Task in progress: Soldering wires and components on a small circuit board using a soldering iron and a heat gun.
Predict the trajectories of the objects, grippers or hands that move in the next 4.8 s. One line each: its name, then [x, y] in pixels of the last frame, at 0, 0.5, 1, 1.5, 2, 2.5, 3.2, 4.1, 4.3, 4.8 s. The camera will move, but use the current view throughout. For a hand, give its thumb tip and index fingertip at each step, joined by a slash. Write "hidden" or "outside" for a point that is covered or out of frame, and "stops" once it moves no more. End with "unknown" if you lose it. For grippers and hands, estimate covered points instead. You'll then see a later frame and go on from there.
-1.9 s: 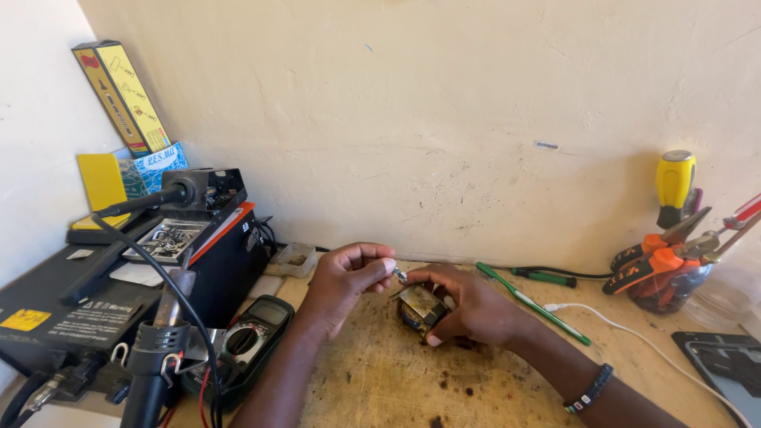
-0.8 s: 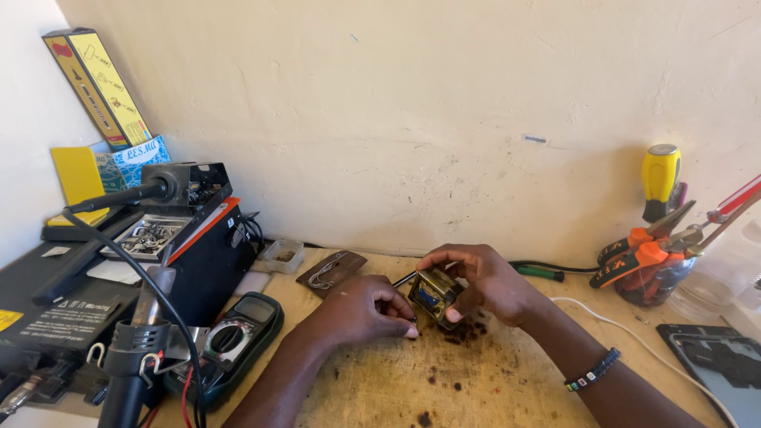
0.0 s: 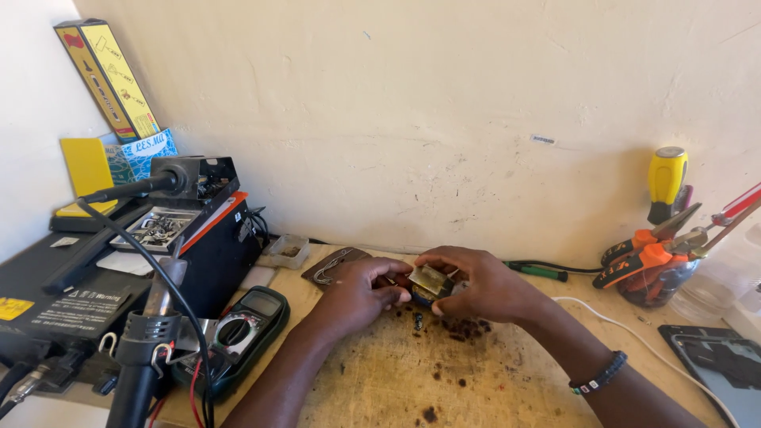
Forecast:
small metal transformer: [429, 285] [412, 291] [413, 295] [413, 297] [407, 289] [399, 287] [387, 276] [394, 280] [398, 281] [401, 282]
left hand: [403, 296]/[408, 270] [379, 274]/[388, 256] [383, 272]/[392, 259] [375, 258]/[383, 252] [418, 303]/[403, 262] [409, 311]/[397, 269] [400, 294]/[386, 256] [409, 299]/[392, 259] [410, 303]/[395, 264] [413, 301]/[397, 265]
right hand: [426, 309]/[416, 254] [422, 309]/[408, 272] [419, 308]/[405, 269] [428, 318]/[407, 262] [430, 313]/[415, 272] [418, 308]/[408, 271] [426, 322]/[429, 319] [433, 305]/[434, 308] [437, 304]/[440, 303] [435, 312]/[440, 310]

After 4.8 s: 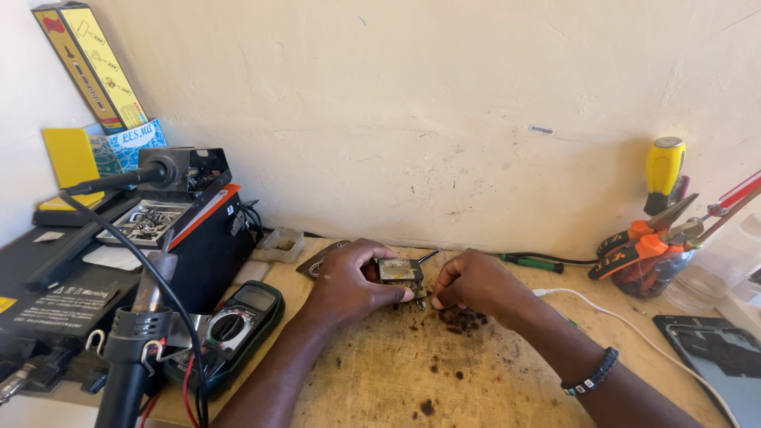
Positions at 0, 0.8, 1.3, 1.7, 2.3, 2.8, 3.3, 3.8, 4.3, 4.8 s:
black tweezers: [427, 257] [427, 257] [427, 257] [427, 257] [427, 257] [427, 257] [427, 257] [427, 257] [433, 267] [465, 227]
left hand: [410, 294]/[394, 258] [413, 298]/[395, 254] [377, 240]/[376, 259] [375, 253]/[375, 252] [376, 250]/[377, 252] [339, 230]/[347, 222] [359, 209]/[364, 206] [378, 225]/[372, 222] [379, 221]/[382, 224] [363, 219]/[365, 217]
right hand: [432, 304]/[437, 303] [435, 304]/[439, 300] [416, 226]/[402, 234] [19, 371]/outside [40, 346]/[7, 315] [95, 352]/[100, 358] [451, 204]/[433, 188] [460, 264]/[452, 267] [442, 264]/[452, 266] [471, 238]/[462, 208]

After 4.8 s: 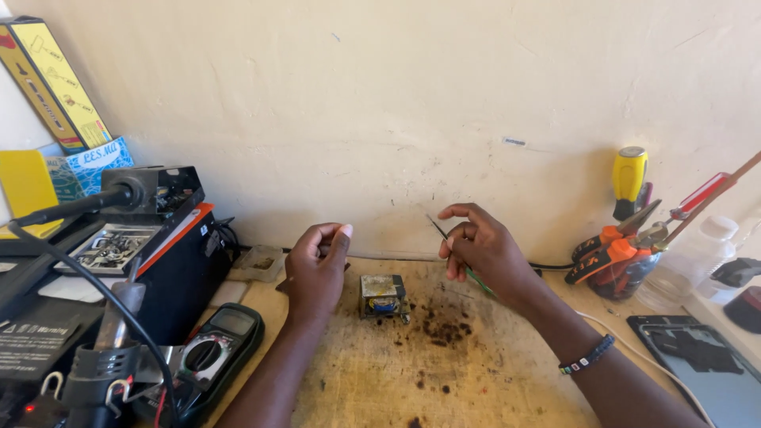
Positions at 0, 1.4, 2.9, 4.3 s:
black tweezers: [446, 237] [439, 261] [442, 263] [186, 355]
left hand: [344, 231]/[345, 229] [345, 232]/[346, 223] [345, 233]/[337, 252] [347, 241]/[341, 251]
right hand: [452, 245]/[442, 215] [426, 269]/[432, 266] [430, 281]/[430, 268] [220, 327]/[190, 334]

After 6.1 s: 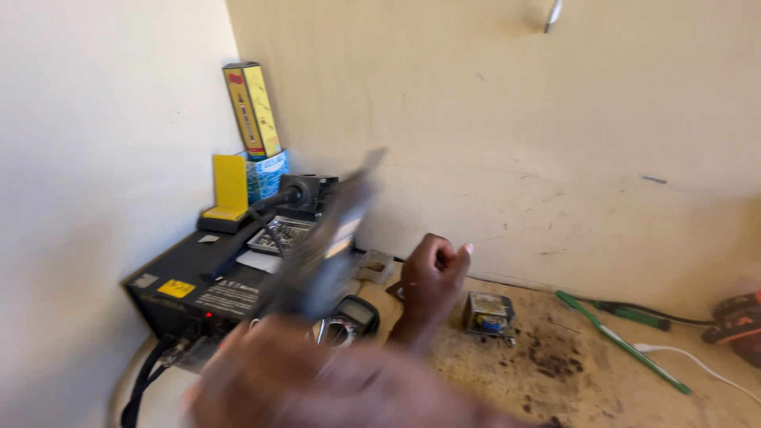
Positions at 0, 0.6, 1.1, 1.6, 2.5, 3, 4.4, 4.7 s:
black tweezers: hidden [473, 237] [597, 257] [645, 264] [640, 263] [631, 257] hidden hidden
black hot air gun: hidden [490, 230] [451, 232] [479, 257] [479, 264] [478, 263] [506, 245] [505, 252]
left hand: [465, 251]/[452, 260] [451, 248]/[464, 246] [419, 224]/[445, 230] [449, 236]/[474, 250] [451, 242]/[474, 252] [450, 237]/[469, 252] [497, 261]/[486, 240] [499, 264]/[486, 247]

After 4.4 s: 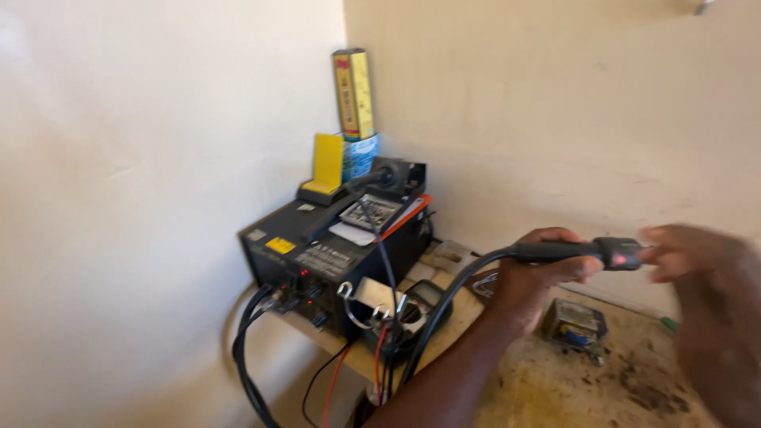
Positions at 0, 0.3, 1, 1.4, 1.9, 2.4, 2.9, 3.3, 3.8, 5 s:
small metal transformer: [575, 326] [575, 326] [575, 326] [575, 326] [575, 326] [575, 326] [575, 326] [593, 335] [580, 328] [605, 320]
black tweezers: hidden hidden hidden hidden [717, 327] [695, 334] [685, 336] [636, 358] [602, 351] [664, 328]
black hot air gun: [598, 253] [593, 261] [597, 260] [559, 240] [541, 247] [582, 259] [594, 209] [666, 187] [591, 236] [563, 316]
left hand: [588, 266]/[577, 242] [589, 270]/[576, 251] [586, 270]/[576, 248] [531, 231]/[529, 225] [525, 204]/[529, 223] [559, 227]/[559, 239] [566, 199]/[561, 207] [630, 173]/[628, 188] [570, 224]/[559, 242] [548, 279]/[549, 294]
right hand: [673, 267]/[646, 251] [320, 406]/[338, 397] [298, 401]/[304, 395] [527, 345]/[532, 344] [668, 324]/[690, 318] [659, 336]/[669, 334] [649, 336]/[645, 332] [592, 344]/[599, 312] [580, 356]/[588, 307] [638, 333]/[641, 331]

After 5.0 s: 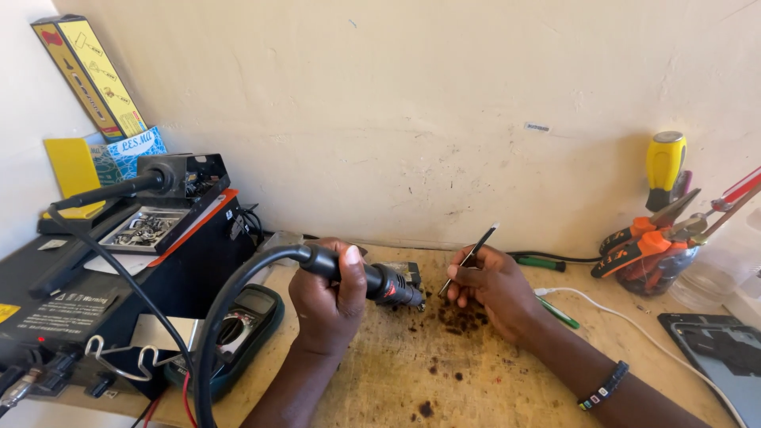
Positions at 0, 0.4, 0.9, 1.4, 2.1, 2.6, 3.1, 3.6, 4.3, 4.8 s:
small metal transformer: [404, 273] [404, 273] [404, 273] [404, 273] [404, 273] [398, 280] [396, 278] [454, 273] [447, 271] [447, 271]
black tweezers: [468, 258] [465, 262] [463, 268] [462, 271] [466, 259] [431, 268] [418, 266] [482, 257] [480, 266] [478, 273]
black hot air gun: [371, 281] [377, 284] [383, 291] [387, 297] [379, 289] [359, 306] [358, 305] [387, 236] [377, 190] [366, 191]
left hand: [349, 250]/[357, 263] [367, 259]/[365, 263] [385, 278]/[375, 277] [406, 289]/[387, 285] [364, 266]/[367, 272] [337, 240]/[346, 268] [336, 240]/[347, 266] [331, 209]/[351, 222] [345, 201]/[350, 194] [333, 197]/[340, 192]
right hand: [451, 269]/[454, 266] [442, 281]/[446, 274] [438, 286]/[443, 282] [439, 286]/[443, 283] [445, 272]/[446, 271] [391, 295]/[383, 251] [386, 287]/[382, 256] [446, 265]/[450, 243] [424, 308]/[424, 309] [434, 265]/[441, 249]

